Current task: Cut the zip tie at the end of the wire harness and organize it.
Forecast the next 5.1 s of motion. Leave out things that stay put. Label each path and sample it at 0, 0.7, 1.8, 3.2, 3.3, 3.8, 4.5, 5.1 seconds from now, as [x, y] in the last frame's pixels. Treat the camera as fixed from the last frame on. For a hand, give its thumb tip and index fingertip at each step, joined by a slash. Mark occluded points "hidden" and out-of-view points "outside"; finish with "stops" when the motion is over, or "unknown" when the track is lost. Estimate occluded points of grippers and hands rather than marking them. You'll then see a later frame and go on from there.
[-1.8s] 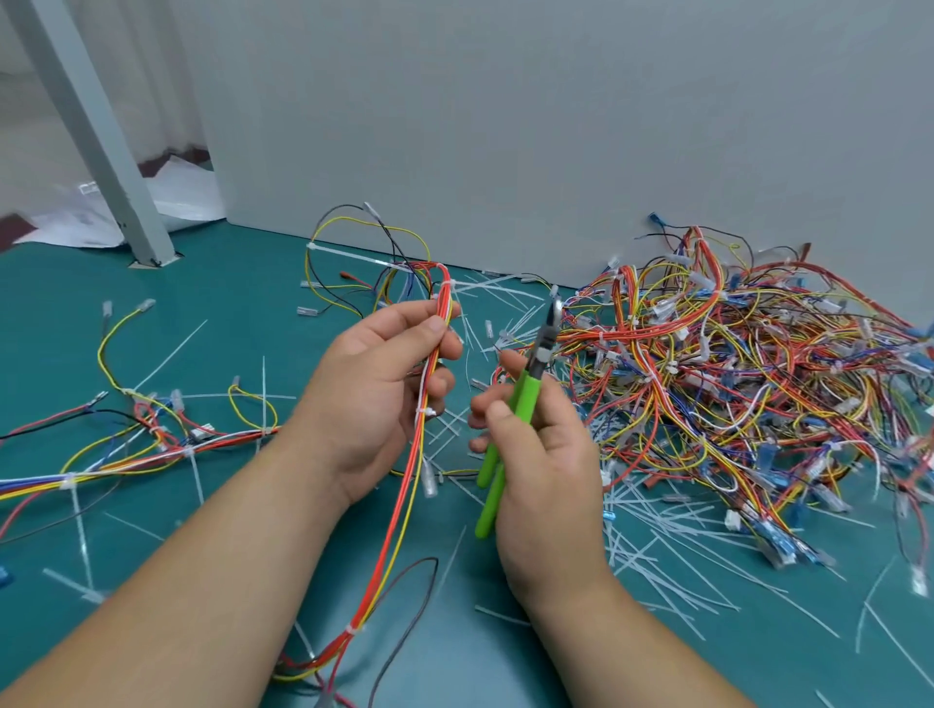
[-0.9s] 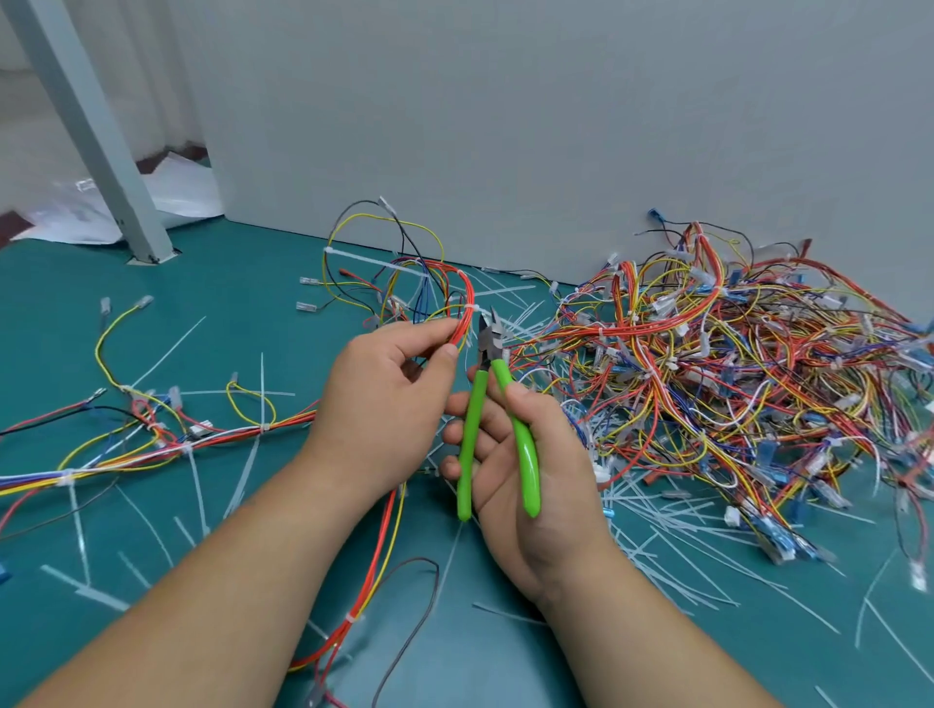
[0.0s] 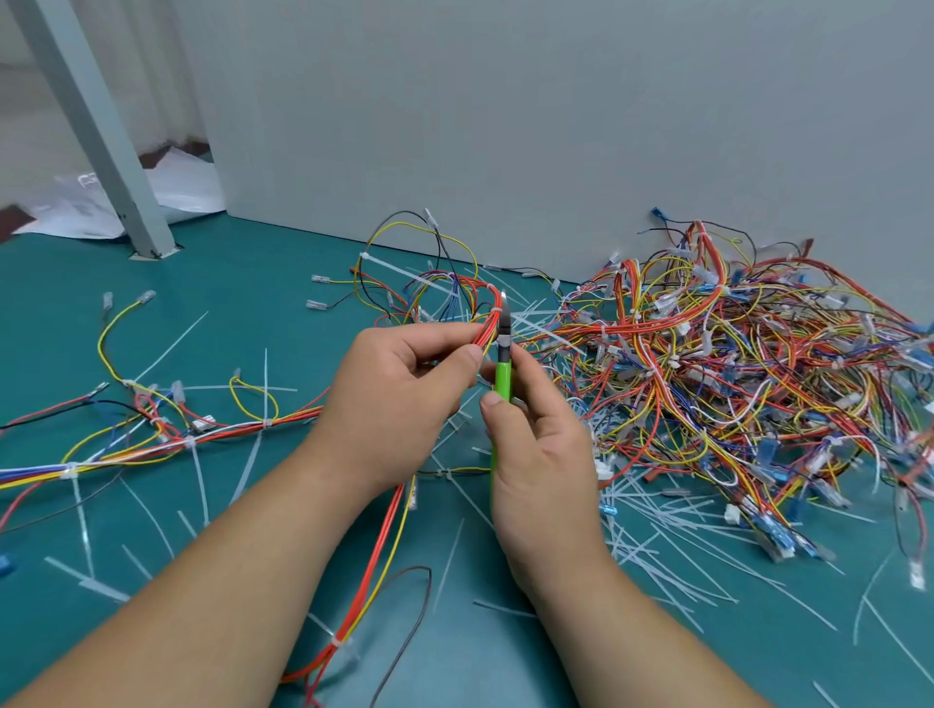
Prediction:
green-handled cutting pliers: [504, 380] [506, 384] [499, 394] [489, 408] [488, 407] [491, 408] stops
red and yellow wire harness: [423, 455] [472, 458] [452, 464] [465, 466] stops
left hand: [476, 347]/[507, 328] [442, 296]/[445, 317] [488, 359]/[501, 332] [503, 357]/[502, 336] [495, 354]/[500, 337] [487, 362]/[501, 337] [491, 371]/[503, 344] [492, 372]/[505, 343]
right hand: [489, 396]/[491, 345] [508, 381]/[475, 372] [495, 376]/[466, 370] [500, 376]/[459, 381] [499, 375]/[457, 384] [502, 377]/[462, 378] [505, 374]/[458, 382] [498, 381]/[463, 380]

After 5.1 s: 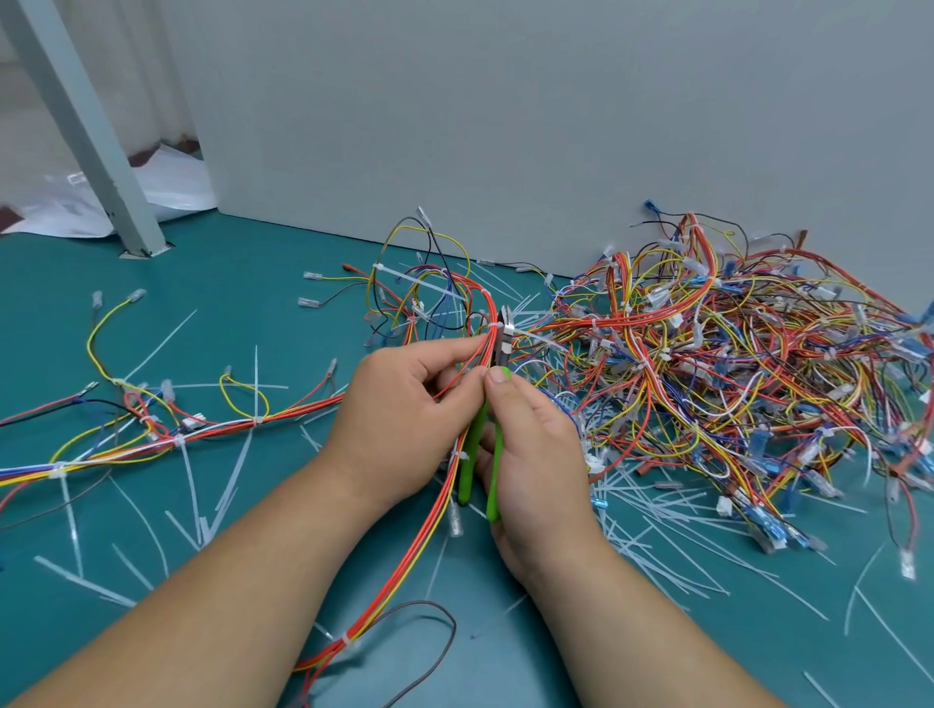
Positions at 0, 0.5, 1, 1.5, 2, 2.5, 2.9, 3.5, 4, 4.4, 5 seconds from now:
green-handled cutting pliers: [485, 406] [483, 404] [481, 404] [482, 407] [481, 408] [481, 407] [484, 407] [486, 405] [488, 404] [489, 403] [477, 384]
red and yellow wire harness: [452, 467] [452, 466] [451, 466] [451, 465] [452, 466] [450, 467] [451, 467] [450, 465] [452, 465] [455, 466] [432, 459]
left hand: [482, 366]/[494, 337] [476, 365]/[490, 334] [481, 365]/[490, 334] [479, 364]/[492, 335] [479, 363]/[489, 333] [482, 365]/[492, 336] [487, 366]/[497, 336] [478, 366]/[497, 344] [479, 359]/[497, 339] [487, 358]/[503, 337] [465, 333]/[486, 312]
right hand: [487, 375]/[452, 375] [488, 371]/[448, 376] [488, 369]/[446, 383] [484, 371]/[446, 377] [488, 369]/[447, 378] [488, 373]/[448, 381] [493, 367]/[453, 373] [487, 370]/[451, 383] [485, 366]/[451, 374] [488, 363]/[455, 363] [441, 415]/[465, 333]

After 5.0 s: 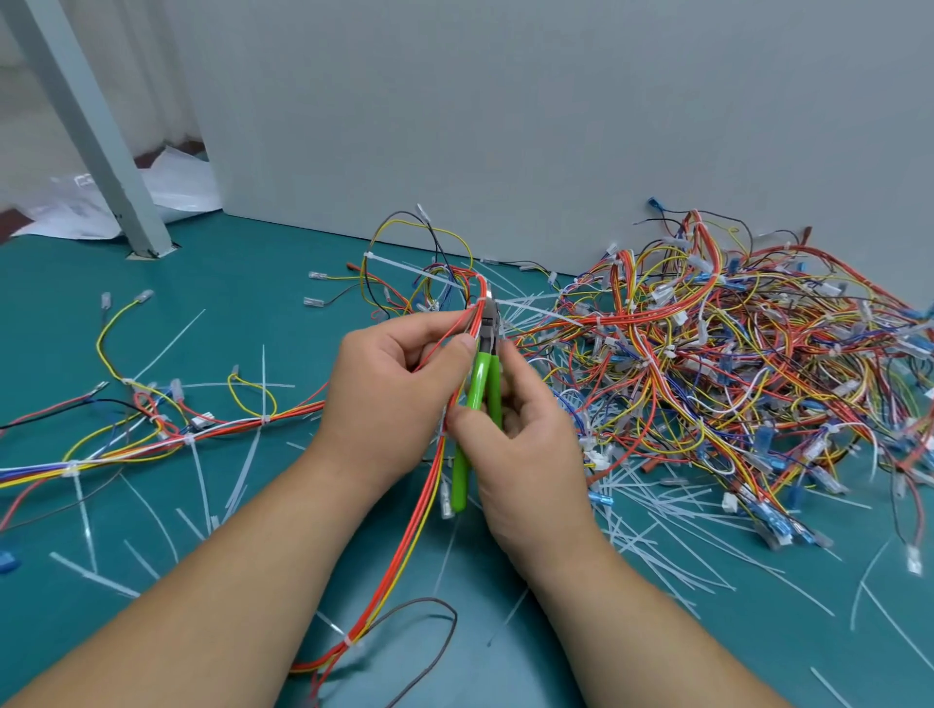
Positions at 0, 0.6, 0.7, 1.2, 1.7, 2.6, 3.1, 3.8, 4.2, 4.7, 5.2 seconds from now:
green-handled cutting pliers: [483, 382] [494, 372] [496, 370] [494, 382] [496, 368] stops
left hand: [471, 332]/[492, 310] [480, 340]/[502, 317] [480, 340]/[502, 317] [483, 353]/[503, 332] [481, 343]/[500, 329] [476, 345]/[494, 328] [483, 348]/[505, 336] [479, 350]/[499, 330] stops
right hand: [448, 414]/[470, 331] [479, 380]/[474, 331] [481, 380]/[470, 346] [490, 376]/[460, 372] [485, 371]/[453, 365] [483, 371]/[455, 372] [488, 371]/[460, 372] [492, 371]/[468, 387] [489, 369]/[464, 380] [490, 370]/[458, 380] [490, 372]/[466, 379]

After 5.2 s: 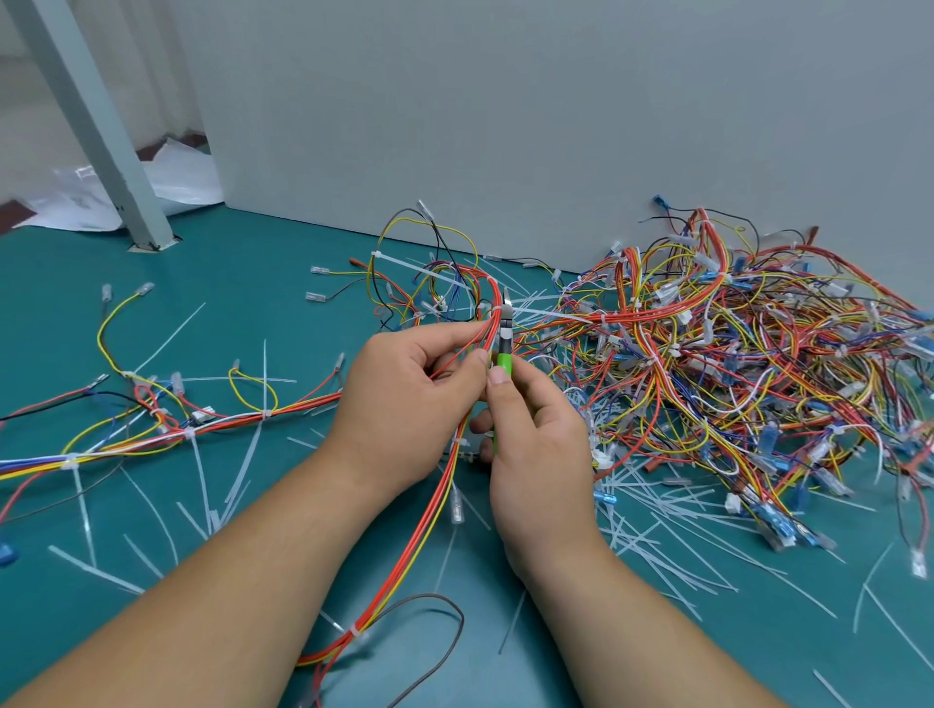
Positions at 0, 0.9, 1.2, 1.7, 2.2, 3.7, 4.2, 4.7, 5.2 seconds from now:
left hand: [482, 349]/[498, 325] [480, 344]/[486, 349] [466, 324]/[481, 324] [479, 338]/[492, 331] [485, 335]/[500, 335] [479, 334]/[491, 344] [482, 339]/[497, 348] [473, 324]/[495, 333] [485, 336]/[502, 337]
right hand: [494, 369]/[469, 376] [484, 374]/[470, 373] [473, 385]/[468, 375] [491, 373]/[495, 322] [484, 372]/[460, 358] [486, 380]/[500, 335] [500, 362]/[474, 354] [482, 376]/[476, 342] [482, 374]/[503, 333]

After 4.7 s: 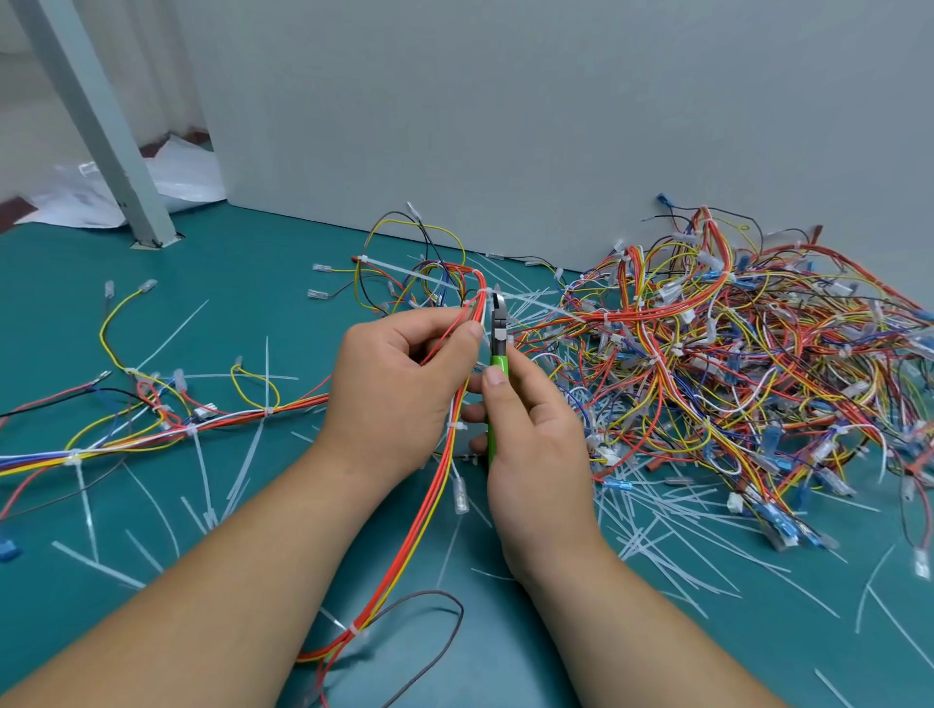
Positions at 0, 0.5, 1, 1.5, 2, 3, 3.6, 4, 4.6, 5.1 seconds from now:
green-handled cutting pliers: [499, 368] [506, 372] [508, 370] [510, 369] [534, 377] [487, 383] [492, 386] [511, 389] [517, 391] [549, 416]
red and yellow wire harness: [448, 444] [458, 450] [461, 450] [464, 452] [467, 465] [456, 479] [458, 492] [477, 505] [484, 509] [516, 525]
left hand: [476, 322]/[498, 330] [487, 334]/[504, 334] [490, 335]/[507, 334] [490, 336]/[507, 334] [491, 361]/[508, 360] [460, 320]/[467, 355] [444, 339]/[453, 353] [474, 346]/[496, 359] [499, 354]/[514, 342] [405, 276]/[387, 296]
right hand: [484, 373]/[478, 340] [484, 371]/[506, 331] [485, 365]/[509, 323] [486, 361]/[483, 329] [529, 361]/[502, 350] [466, 386]/[446, 356] [471, 386]/[458, 354] [494, 368]/[479, 349] [500, 360]/[483, 337] [527, 370]/[518, 336]

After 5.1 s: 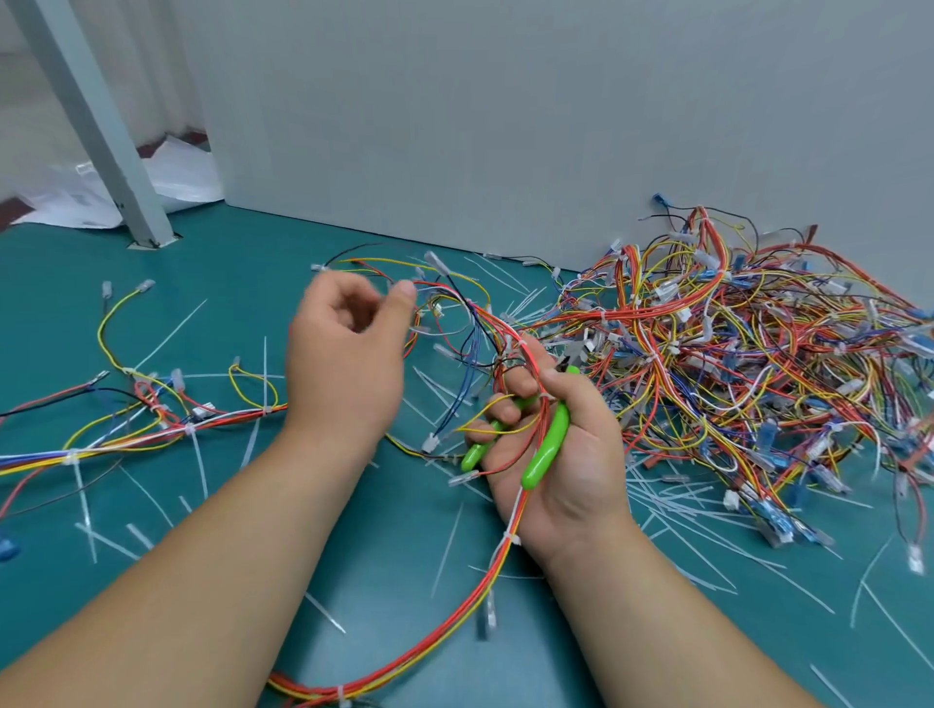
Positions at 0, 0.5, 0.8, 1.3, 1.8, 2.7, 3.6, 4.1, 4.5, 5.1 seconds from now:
green-handled cutting pliers: [546, 415] [519, 398] [526, 396] [526, 396] [525, 397] [545, 396] [489, 380] [483, 382] [482, 380] [472, 384]
red and yellow wire harness: [514, 523] [506, 533] [506, 530] [504, 530] [503, 531] [497, 556] [485, 553] [482, 557] stops
left hand: [402, 276]/[385, 296] [371, 268]/[379, 289] [299, 285]/[332, 314] [329, 279]/[356, 301] [356, 288]/[365, 309] [427, 278]/[446, 294] [425, 288]/[447, 280] [429, 290]/[459, 286] [447, 299]/[466, 292] [452, 307]/[456, 308]
right hand: [524, 369]/[515, 335] [479, 388]/[476, 333] [494, 382]/[483, 336] [492, 384]/[482, 335] [487, 387]/[481, 338] [519, 368]/[544, 310] [459, 393]/[467, 337] [453, 402]/[470, 340] [450, 402]/[467, 339] [438, 405]/[443, 344]

